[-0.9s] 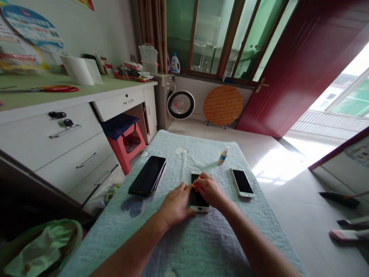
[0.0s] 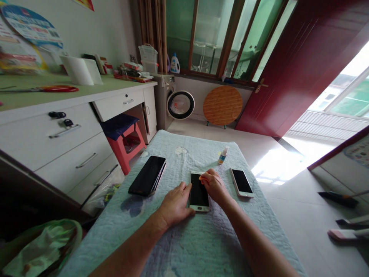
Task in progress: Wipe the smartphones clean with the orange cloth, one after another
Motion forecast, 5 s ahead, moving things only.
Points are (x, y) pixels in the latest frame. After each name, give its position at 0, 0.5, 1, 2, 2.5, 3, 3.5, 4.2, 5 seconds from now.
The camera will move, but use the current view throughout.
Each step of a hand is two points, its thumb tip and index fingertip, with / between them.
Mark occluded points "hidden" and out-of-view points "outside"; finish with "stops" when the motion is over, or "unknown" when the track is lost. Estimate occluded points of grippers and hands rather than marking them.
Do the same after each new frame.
orange cloth: (202, 179) (199, 191) (199, 176) (203, 210) (197, 211) (201, 212) (206, 212) (213, 208) (209, 190)
right hand: (203, 180)/(199, 182) (202, 193)/(197, 196) (199, 175)/(196, 177) (208, 210)/(202, 216) (197, 209)/(193, 212) (204, 214)/(198, 219) (209, 212)/(204, 214) (218, 208)/(212, 212) (207, 189)/(205, 190)

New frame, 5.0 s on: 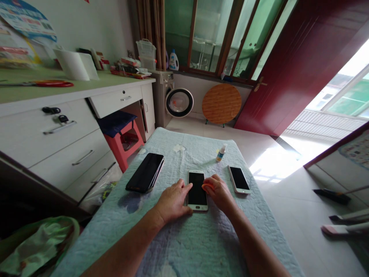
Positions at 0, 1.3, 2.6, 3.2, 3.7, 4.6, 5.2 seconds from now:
orange cloth: (207, 186) (209, 185) (209, 183) (210, 193) (207, 183) (210, 201) (207, 179)
right hand: (205, 186)/(203, 187) (210, 188)/(210, 181) (208, 183)/(206, 186) (211, 193)/(207, 196) (206, 183)/(204, 185) (208, 200)/(208, 208) (205, 174)/(205, 180)

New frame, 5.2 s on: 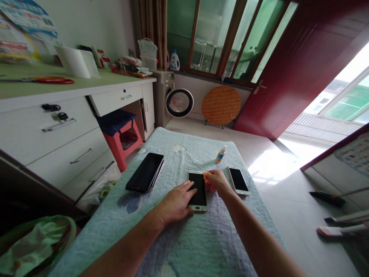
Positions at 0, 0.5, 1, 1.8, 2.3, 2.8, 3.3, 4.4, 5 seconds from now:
orange cloth: (207, 180) (210, 193) (212, 212) (206, 179) (204, 172) (201, 167) (202, 166) (204, 169) (197, 165)
right hand: (205, 175)/(205, 181) (207, 187)/(206, 194) (209, 207)/(209, 218) (205, 176)/(204, 181) (204, 171)/(202, 174) (202, 169)/(199, 170) (201, 169)/(200, 171) (203, 171)/(202, 172) (198, 169)/(195, 169)

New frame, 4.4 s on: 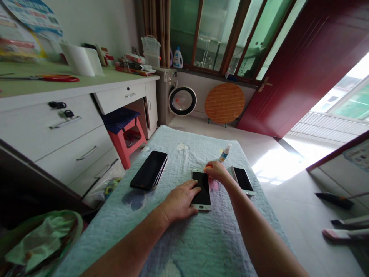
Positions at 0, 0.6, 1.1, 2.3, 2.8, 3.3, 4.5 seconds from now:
orange cloth: (208, 168) (201, 164) (205, 164) (208, 171) (212, 193) (213, 212) (191, 185)
left hand: (197, 212)/(202, 190) (198, 212)/(202, 191) (197, 212)/(202, 191) (198, 213)/(202, 191) (196, 211)/(202, 190) (197, 211)/(202, 189) (196, 211)/(192, 172)
right hand: (207, 170)/(205, 171) (202, 168)/(199, 168) (206, 170)/(203, 170) (207, 170)/(207, 174) (212, 193)/(212, 200) (214, 211)/(214, 219) (192, 185)/(189, 189)

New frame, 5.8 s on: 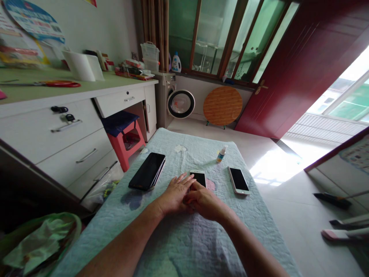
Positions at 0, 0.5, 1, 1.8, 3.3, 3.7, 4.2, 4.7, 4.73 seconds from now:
orange cloth: (191, 200) (203, 206) (200, 205) (201, 207) (192, 210) (192, 207) (205, 209) (189, 208) (190, 209)
left hand: (192, 212)/(197, 180) (192, 215)/(197, 186) (192, 199)/(197, 184) (188, 201)/(197, 185) (192, 199)/(197, 185) stops
right hand: (191, 204)/(184, 206) (207, 205)/(202, 211) (201, 206)/(198, 207) (203, 207)/(199, 208) (193, 208)/(190, 207) (195, 206)/(193, 207) (207, 206)/(206, 206) (191, 207)/(190, 207) (191, 207)/(190, 207)

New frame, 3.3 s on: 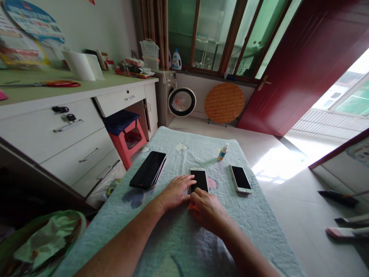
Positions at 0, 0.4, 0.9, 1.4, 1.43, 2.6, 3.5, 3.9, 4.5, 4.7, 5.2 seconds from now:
orange cloth: (193, 208) (193, 205) (206, 207) (190, 207) (191, 207) (212, 201) (201, 195) (205, 181) (195, 194) (192, 200) (200, 200)
left hand: (193, 197)/(198, 184) (192, 198)/(198, 184) (192, 199)/(198, 183) (193, 198)/(198, 184) (193, 198)/(198, 183) (192, 200)/(197, 184) (193, 200)/(197, 183) (193, 201)/(197, 182) (195, 211)/(197, 181) stops
right hand: (194, 207)/(191, 206) (196, 204)/(194, 205) (209, 204)/(207, 204) (192, 206)/(191, 205) (192, 205)/(191, 205) (211, 195)/(208, 195) (200, 193)/(200, 195) (205, 179)/(205, 182) (198, 196)/(190, 196) (200, 204)/(192, 208) (203, 202)/(198, 206)

